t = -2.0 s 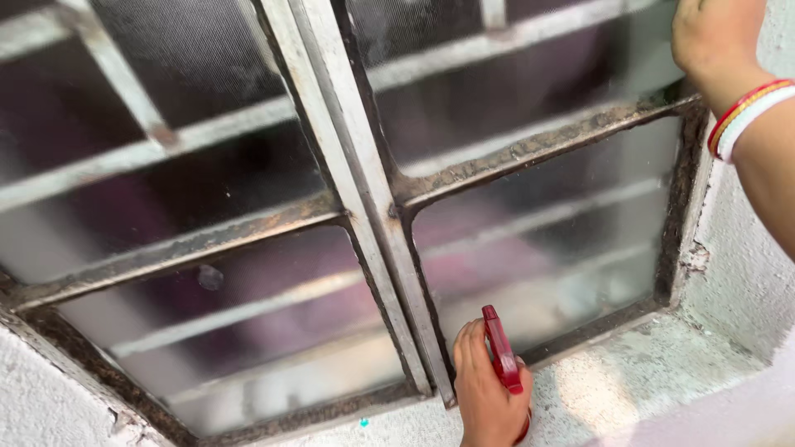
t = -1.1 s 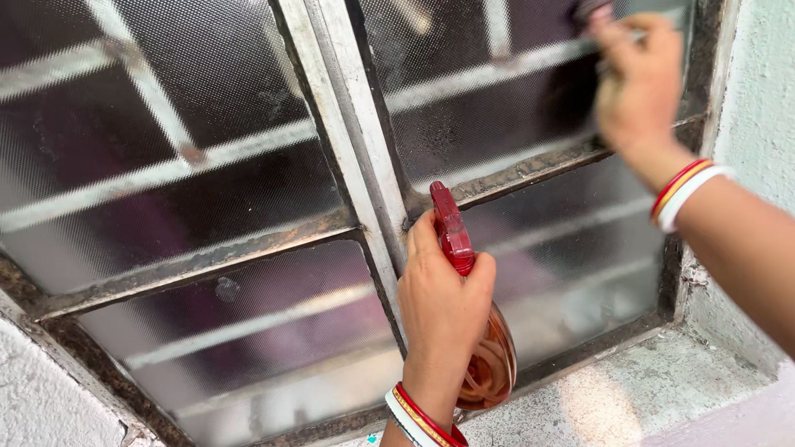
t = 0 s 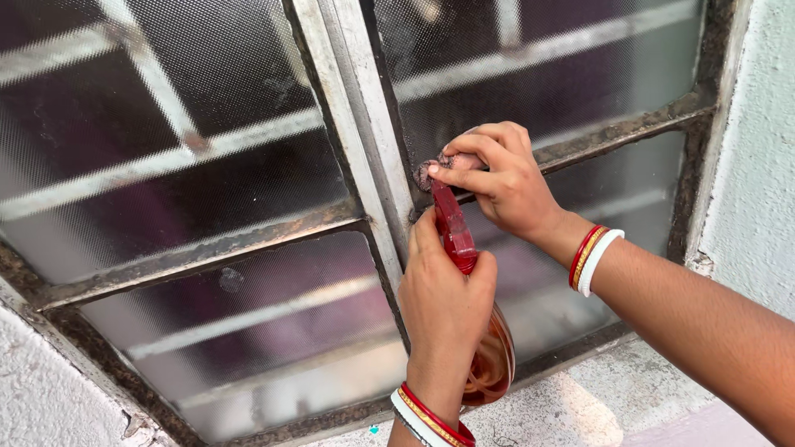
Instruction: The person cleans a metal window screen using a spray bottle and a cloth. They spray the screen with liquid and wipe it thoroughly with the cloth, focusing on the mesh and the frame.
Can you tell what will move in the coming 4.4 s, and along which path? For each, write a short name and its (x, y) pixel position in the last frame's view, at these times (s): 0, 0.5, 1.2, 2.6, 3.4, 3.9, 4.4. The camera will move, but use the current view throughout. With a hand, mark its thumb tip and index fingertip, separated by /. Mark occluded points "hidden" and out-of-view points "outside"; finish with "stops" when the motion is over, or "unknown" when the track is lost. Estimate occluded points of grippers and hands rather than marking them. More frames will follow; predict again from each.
red spray bottle: (476, 304) (483, 302) (494, 337) (510, 395) stops
pink patterned cloth: (445, 168) (454, 165) (475, 171) (491, 162) (512, 149) (519, 101) (519, 93)
left hand: (479, 250)/(433, 209) (490, 251)/(447, 211) (500, 298)/(459, 255) (481, 353)/(439, 302) (517, 178)/(506, 141) (506, 121)/(509, 101) (514, 103)/(505, 98)
right hand: (457, 171)/(430, 170) (470, 169)/(445, 167) (496, 172)/(466, 167) (513, 161)/(481, 147) (538, 163)/(533, 134) (572, 138)/(573, 138) (570, 140)/(573, 140)

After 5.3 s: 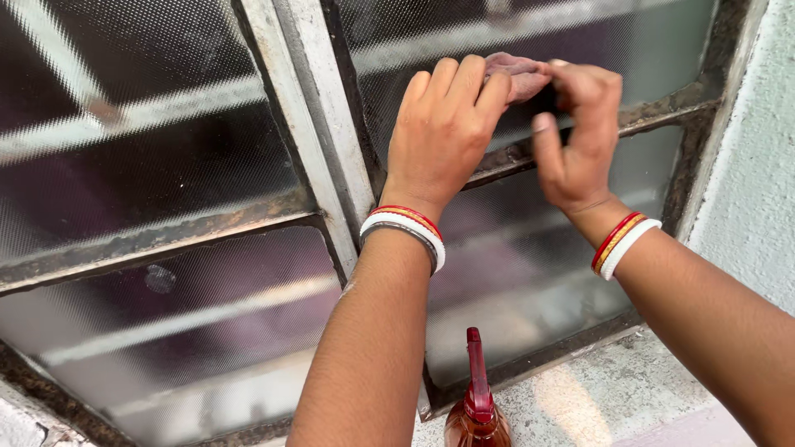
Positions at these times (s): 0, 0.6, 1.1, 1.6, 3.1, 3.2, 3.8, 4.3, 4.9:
pink patterned cloth: (514, 77) (535, 107) (534, 60) (549, 48) (569, 52) (569, 30) (575, 70) (573, 78) (584, 51)
left hand: (499, 91)/(495, 86) (517, 123)/(528, 89) (502, 127)/(530, 70) (504, 97)/(516, 62) (526, 115)/(527, 57) (532, 113)/(525, 45) (534, 131)/(537, 71) (531, 134)/(535, 90) (531, 126)/(549, 66)
right hand: (544, 115)/(554, 79) (537, 128)/(545, 114) (558, 89)/(556, 65) (579, 72)/(578, 47) (599, 79)/(602, 56) (601, 65)/(602, 39) (598, 96)/(604, 81) (600, 103)/(605, 85) (614, 78)/(619, 56)

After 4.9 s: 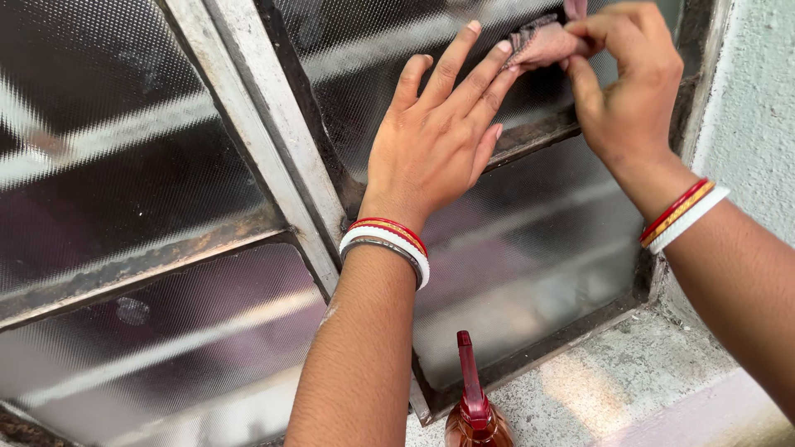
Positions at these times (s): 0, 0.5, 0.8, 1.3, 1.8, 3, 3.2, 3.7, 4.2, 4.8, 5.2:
pink patterned cloth: (545, 41) (550, 55) (556, 49) (579, 48) (608, 64) outside (658, 26) outside (665, 57) outside (664, 28)
left hand: (498, 123)/(510, 59) (501, 135)/(515, 78) (497, 118)/(518, 71) (556, 71)/(552, 45) (593, 100)/(597, 67) (631, 27)/outside (636, 70)/(651, 25) (649, 43)/outside (636, 93)/(660, 49) (641, 25)/outside (649, 59)/(660, 23)
right hand: (579, 66)/(581, 43) (581, 72)/(584, 52) (583, 73)/(586, 50) (598, 67)/(607, 41) (616, 88)/(628, 62) (655, 41)/outside (662, 83)/(667, 36) (657, 61)/outside (669, 118)/(666, 62) (673, 35)/outside (661, 79)/(666, 25)

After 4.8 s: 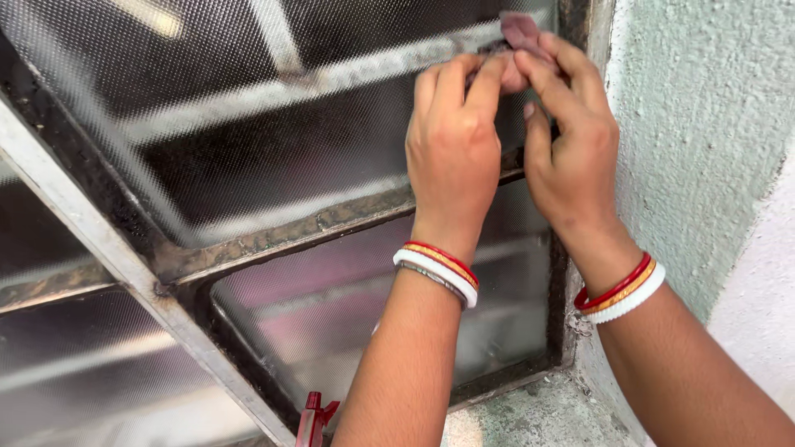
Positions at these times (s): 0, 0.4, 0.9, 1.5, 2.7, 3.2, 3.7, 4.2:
pink patterned cloth: (515, 58) (515, 104) (509, 60) (507, 26) (526, 35) outside (529, 51) outside
left hand: (486, 100)/(499, 55) (495, 137)/(501, 102) (488, 91)/(496, 60) (484, 45)/(487, 16) (509, 75)/(510, 44) outside (510, 78)/(507, 58) outside
right hand: (535, 108)/(525, 61) (525, 153)/(521, 100) (536, 105)/(520, 59) (513, 74)/(510, 0) (537, 94)/(531, 34) (536, 5)/outside (530, 86)/(534, 51) outside

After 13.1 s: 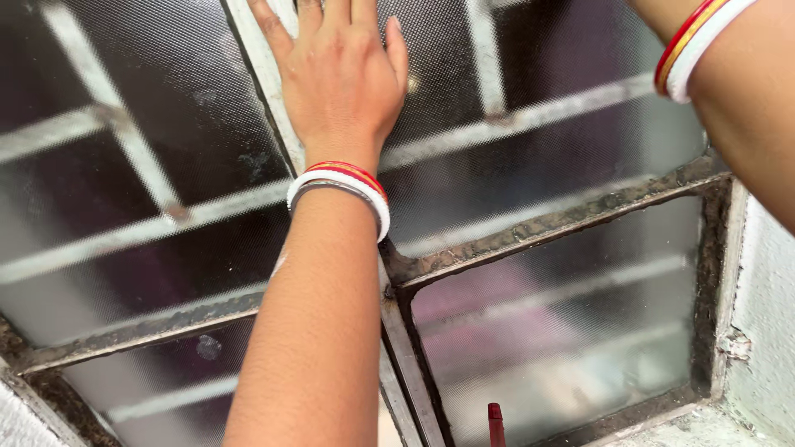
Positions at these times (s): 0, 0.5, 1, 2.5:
left hand: (389, 16)/outside (387, 24)/outside (416, 64)/outside (420, 140)/(369, 34)

